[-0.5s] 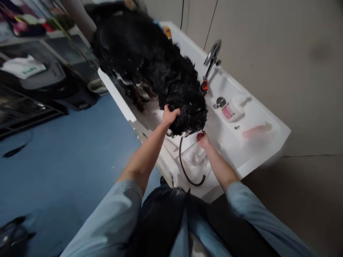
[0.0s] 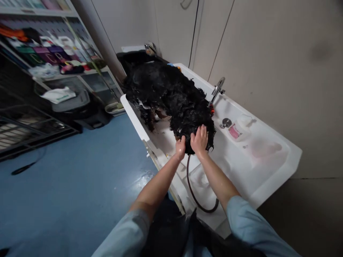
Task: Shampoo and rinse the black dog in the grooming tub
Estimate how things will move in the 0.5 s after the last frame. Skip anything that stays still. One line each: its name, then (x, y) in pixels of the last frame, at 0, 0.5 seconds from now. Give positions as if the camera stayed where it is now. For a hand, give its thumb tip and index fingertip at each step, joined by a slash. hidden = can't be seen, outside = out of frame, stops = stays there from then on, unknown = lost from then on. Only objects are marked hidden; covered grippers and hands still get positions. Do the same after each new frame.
large black dog: (169, 96) (164, 91)

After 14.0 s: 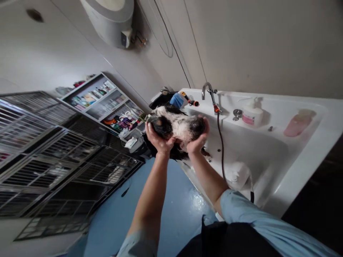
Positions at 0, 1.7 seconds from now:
left hand: (175, 128)/(153, 117) (173, 120)/(162, 114)
right hand: (182, 122)/(184, 111) (222, 171)/(222, 173)

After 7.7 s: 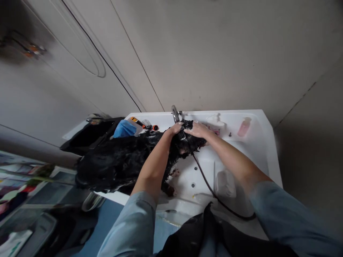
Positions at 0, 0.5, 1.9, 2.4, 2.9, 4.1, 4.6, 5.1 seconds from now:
large black dog: (137, 157) (145, 160) (146, 165) (157, 163) (157, 169) (151, 176) (150, 176) (131, 175)
left hand: (188, 127)/(188, 128) (192, 138)/(193, 138) (202, 165)/(197, 157) (187, 160)/(186, 159) (158, 176)/(156, 171) unknown
right hand: (184, 132)/(188, 128) (193, 135)/(194, 138) (193, 160)/(196, 161) (194, 164)/(188, 163) (178, 172)/(170, 164) (189, 199)/(184, 176) (208, 178)/(208, 175) (175, 186)/(166, 178)

